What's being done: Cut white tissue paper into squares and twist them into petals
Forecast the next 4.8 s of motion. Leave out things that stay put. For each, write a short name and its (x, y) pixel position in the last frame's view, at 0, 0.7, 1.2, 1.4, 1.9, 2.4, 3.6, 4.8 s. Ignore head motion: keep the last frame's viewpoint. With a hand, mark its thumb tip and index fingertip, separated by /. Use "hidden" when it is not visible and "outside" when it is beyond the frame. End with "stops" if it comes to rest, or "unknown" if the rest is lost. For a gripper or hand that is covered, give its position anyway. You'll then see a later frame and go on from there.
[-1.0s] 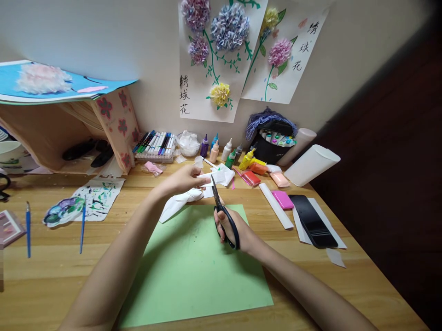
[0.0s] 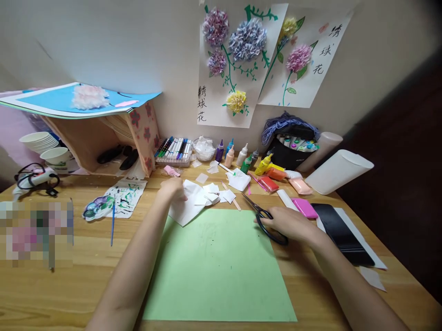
black-handled scissors: (262, 214) (260, 229) (268, 215) stops
white tissue sheet: (186, 204) (169, 176) (164, 163) (168, 171) (185, 182) (188, 164) (184, 171) (187, 167)
left hand: (186, 201)/(181, 191) (157, 171)/(165, 170) (160, 153)/(164, 154) (163, 158)/(167, 161) (184, 165)/(188, 171) (180, 158)/(183, 161) (186, 158)/(185, 161) (196, 150)/(204, 155)
right hand: (253, 216)/(268, 224) (237, 203)/(236, 206) (206, 154)/(190, 165) (196, 169)/(198, 171) (201, 175)/(202, 178) (211, 165)/(209, 165) (201, 177)/(201, 164) (197, 190)/(200, 192)

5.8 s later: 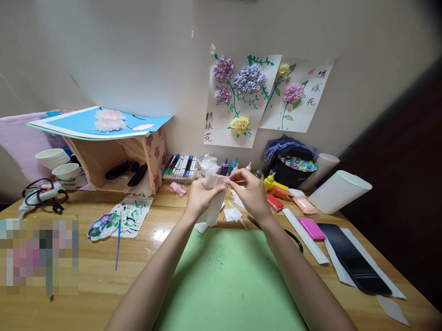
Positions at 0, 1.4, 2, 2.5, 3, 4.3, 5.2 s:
white tissue sheet: (213, 199) (216, 201) (222, 204) (218, 201) (222, 199) (220, 198) (211, 189)
left hand: (228, 186)/(224, 183) (231, 192)/(227, 189) (224, 184)/(223, 194) (217, 182)/(213, 189) (222, 180)/(220, 188) (214, 173)/(214, 175) (204, 171)/(201, 177)
right hand: (227, 179)/(230, 181) (227, 186)/(229, 185) (229, 188)/(233, 189) (230, 189)/(234, 189) (230, 187)/(232, 187) (221, 184)/(223, 189) (211, 198)/(212, 204)

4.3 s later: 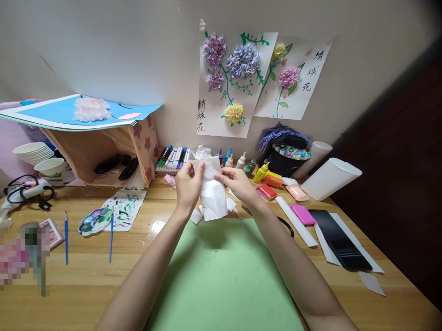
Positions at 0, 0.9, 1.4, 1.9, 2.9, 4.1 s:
black-handled scissors: (282, 224) (282, 224) (282, 224) (282, 224) (268, 226) (236, 214)
white tissue sheet: (212, 188) (203, 181) (214, 187) (212, 195) (204, 176) (206, 180)
left hand: (206, 164)/(206, 166) (195, 163)/(193, 169) (209, 168)/(205, 176) (211, 169)/(209, 180) (205, 173)/(209, 179) (203, 176)/(207, 186)
right hand: (212, 175)/(216, 180) (202, 189)/(204, 196) (214, 170)/(216, 179) (219, 167)/(218, 171) (273, 234)/(274, 230) (248, 204)/(228, 228)

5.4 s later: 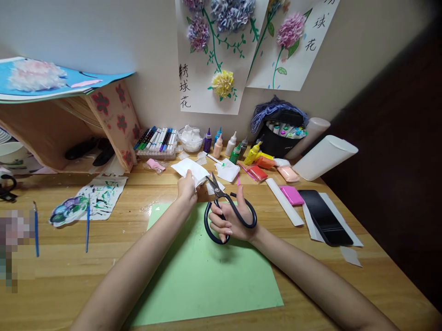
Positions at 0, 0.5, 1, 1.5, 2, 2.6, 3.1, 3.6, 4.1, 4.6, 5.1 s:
black-handled scissors: (223, 200) (223, 201) (222, 198) (227, 194) (228, 193) (229, 193) (232, 190) (232, 187) (237, 184) (247, 178) (267, 165)
white tissue sheet: (191, 171) (191, 172) (190, 167) (188, 162) (194, 164) (198, 165) (205, 170) (210, 166) (213, 167) stops
right hand: (238, 184)/(223, 212) (240, 187)/(221, 219) (241, 184)/(222, 216) (244, 181)/(229, 208) (245, 180)/(229, 208) (244, 180)/(232, 207) (251, 178)/(227, 205) (254, 174)/(229, 200) (259, 171)/(233, 196) (264, 163)/(240, 189) (251, 162)/(248, 176)

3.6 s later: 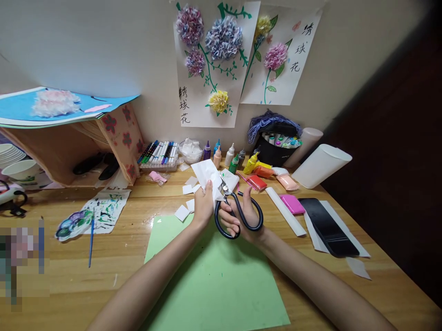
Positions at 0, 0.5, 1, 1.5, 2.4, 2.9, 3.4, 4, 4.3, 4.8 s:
black-handled scissors: (229, 199) (232, 196) (240, 190) (256, 178) (225, 205) (216, 219) stops
white tissue sheet: (209, 177) (213, 179) (212, 180) (211, 182) (183, 166) (195, 171) (195, 171) (197, 171) (200, 174) (200, 183)
right hand: (251, 185)/(228, 211) (255, 182)/(232, 207) (260, 174)/(239, 200) (247, 174)/(245, 187) (229, 198)/(218, 219) (219, 214)/(212, 236) (218, 217)/(214, 236) (219, 218)/(215, 233) stops

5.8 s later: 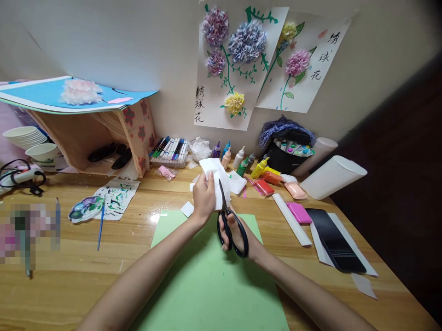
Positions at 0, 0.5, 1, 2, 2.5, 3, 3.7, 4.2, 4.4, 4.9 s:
black-handled scissors: (226, 212) (228, 211) (227, 216) (229, 211) (231, 210) (228, 213) (229, 211) (231, 208) (232, 207) (254, 193)
white tissue sheet: (217, 182) (218, 181) (212, 183) (218, 189) (221, 191) (220, 198) (221, 201) (221, 203) (222, 205) (231, 200)
left hand: (212, 173)/(215, 182) (215, 174)/(216, 185) (213, 170)/(213, 174) (216, 173)/(214, 185) (221, 175)/(220, 186) (216, 173)/(216, 180) (219, 175)/(217, 184) (221, 177)/(215, 189) (224, 178)/(217, 189) (232, 179)/(229, 193)
right hand: (228, 214)/(220, 230) (230, 212)/(220, 225) (217, 219)/(223, 227) (223, 215)/(221, 224) (224, 213)/(225, 226) (224, 216)/(221, 226) (222, 215)/(221, 223) (227, 212)/(226, 223) (231, 211)/(226, 223) (236, 196)/(237, 202)

